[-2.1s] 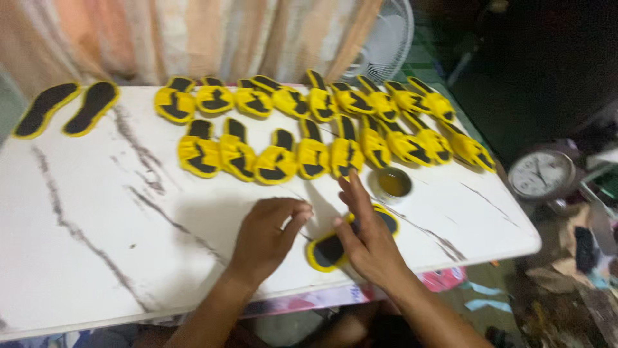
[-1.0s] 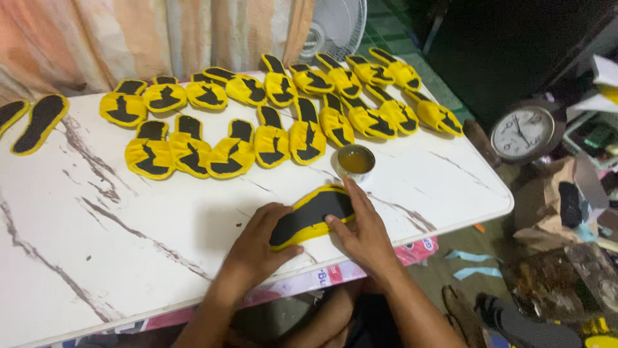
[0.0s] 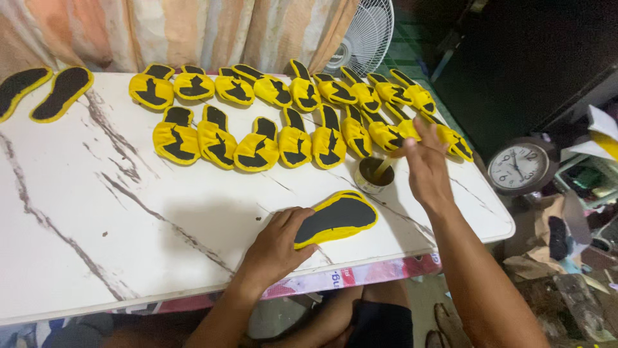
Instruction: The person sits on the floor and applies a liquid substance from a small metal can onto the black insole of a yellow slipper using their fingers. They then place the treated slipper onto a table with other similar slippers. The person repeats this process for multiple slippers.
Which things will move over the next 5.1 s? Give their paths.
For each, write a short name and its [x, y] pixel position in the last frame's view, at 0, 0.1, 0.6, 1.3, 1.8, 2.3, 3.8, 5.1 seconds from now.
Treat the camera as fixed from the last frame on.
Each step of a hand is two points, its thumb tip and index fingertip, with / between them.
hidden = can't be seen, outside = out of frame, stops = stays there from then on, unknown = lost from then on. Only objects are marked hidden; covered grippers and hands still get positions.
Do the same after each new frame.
left hand: [314, 249]/[310, 211] [314, 249]/[310, 211] [318, 252]/[312, 211] [319, 251]/[309, 209] [306, 251]/[300, 225] [310, 255]/[302, 229] [312, 253]/[298, 217] [269, 231]/[273, 202]
right hand: [408, 145]/[395, 153] [404, 156]/[405, 144] [532, 60]/[527, 31] [391, 195]/[398, 149] [356, 231]/[355, 209] [356, 229]/[365, 205] [316, 243]/[321, 213] [293, 258]/[283, 235]

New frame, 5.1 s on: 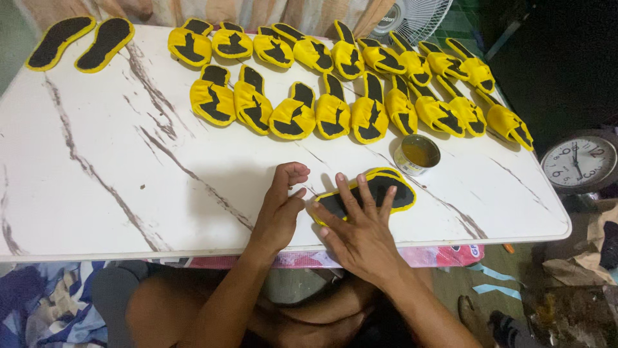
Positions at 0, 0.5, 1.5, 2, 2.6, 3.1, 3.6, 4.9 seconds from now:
left hand: [300, 202]/[306, 172] [304, 195]/[305, 174] [330, 219]/[321, 182] [329, 220]/[320, 183] [331, 222]/[322, 183] [332, 222]/[321, 184] [333, 221]/[323, 183] [347, 232]/[332, 186]
right hand: [323, 232]/[314, 207] [319, 235]/[313, 200] [411, 227]/[413, 181] [393, 219]/[399, 188] [407, 199]/[396, 181] [410, 216]/[409, 192] [380, 230]/[397, 200] [382, 207]/[397, 173]

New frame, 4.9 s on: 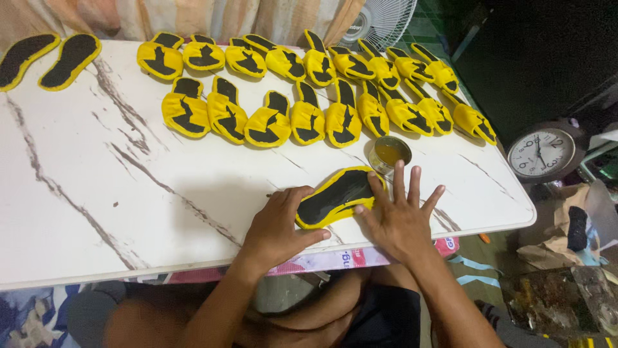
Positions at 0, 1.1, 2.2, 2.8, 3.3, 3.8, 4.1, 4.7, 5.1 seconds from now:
black insole with yellow edge: [338, 196] [341, 196] [340, 197] [340, 199] [340, 196] [287, 157] [131, 125] [111, 71] [111, 59]
left hand: [326, 234]/[310, 190] [307, 208]/[308, 204] [297, 198]/[307, 200] [298, 199]/[306, 197] [319, 231]/[310, 190] [266, 211]/[239, 171] [133, 173]/[77, 145] [118, 98]/[85, 80] [131, 86]/[82, 62]
right hand: [360, 208]/[373, 174] [328, 249]/[323, 220] [326, 235]/[332, 205] [340, 240]/[330, 224] [347, 234]/[339, 214] [311, 205]/[319, 162] [185, 175]/[177, 125] [118, 66]/[97, 22] [126, 68]/[107, 27]

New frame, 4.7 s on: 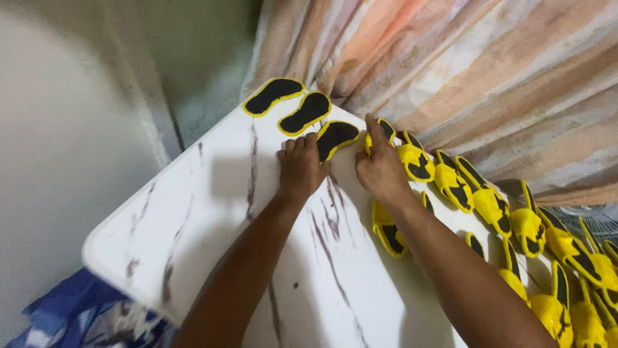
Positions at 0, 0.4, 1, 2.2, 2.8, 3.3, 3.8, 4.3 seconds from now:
black insole with yellow edge: [333, 139] [337, 128] [345, 129] stops
left hand: [328, 164]/[315, 140] [339, 157]/[320, 125] [391, 213]/[381, 212] outside outside outside outside outside
right hand: [362, 155]/[369, 116] [358, 152]/[365, 116] [418, 257]/[436, 201] outside outside outside outside outside

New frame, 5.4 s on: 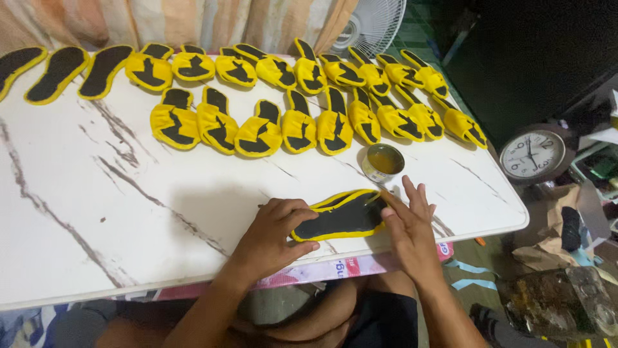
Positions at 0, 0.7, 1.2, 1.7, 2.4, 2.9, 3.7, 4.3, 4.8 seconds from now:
black insole with yellow edge: [338, 217] [334, 221] [343, 213] [346, 209] [345, 209] [345, 208] [341, 206] [343, 205] [320, 207]
left hand: [314, 249]/[313, 217] [314, 254]/[312, 221] [324, 246]/[321, 213] [320, 240]/[316, 202] [311, 232]/[303, 186] [298, 224]/[293, 180] [306, 222]/[304, 186] [322, 230]/[318, 192] [287, 229]/[288, 189]
right hand: [382, 214]/[379, 195] [356, 222]/[361, 195] [348, 229]/[353, 198] [363, 220]/[366, 196] [313, 230]/[309, 201] [316, 239]/[322, 207] [358, 227]/[327, 212] [381, 226]/[386, 182] [356, 219]/[355, 189]

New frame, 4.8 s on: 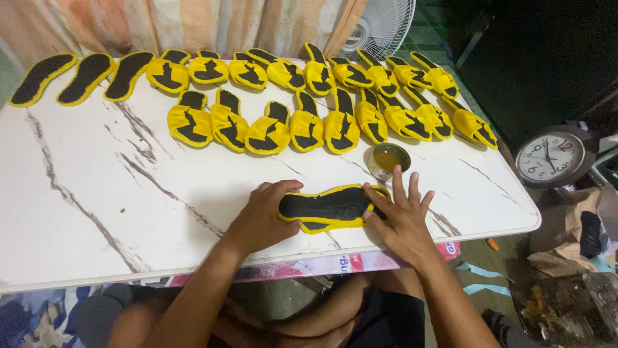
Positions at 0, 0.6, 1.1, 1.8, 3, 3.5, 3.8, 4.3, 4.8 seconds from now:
black insole with yellow edge: [330, 205] [330, 207] [331, 208] [331, 207] [346, 205] stops
left hand: [298, 225]/[299, 187] [297, 226]/[299, 189] [299, 228]/[301, 189] [298, 226]/[299, 190] [330, 233]/[324, 197] [328, 215]/[322, 205] [322, 205]/[319, 209] [320, 201]/[319, 208] [313, 198]/[318, 207]
right hand: [366, 218]/[366, 189] [366, 211]/[364, 187] [373, 214]/[369, 189] [366, 224]/[367, 192] [374, 226]/[384, 194] [371, 223]/[376, 198] [342, 241]/[353, 209] [348, 233]/[353, 208] [329, 251]/[326, 227]

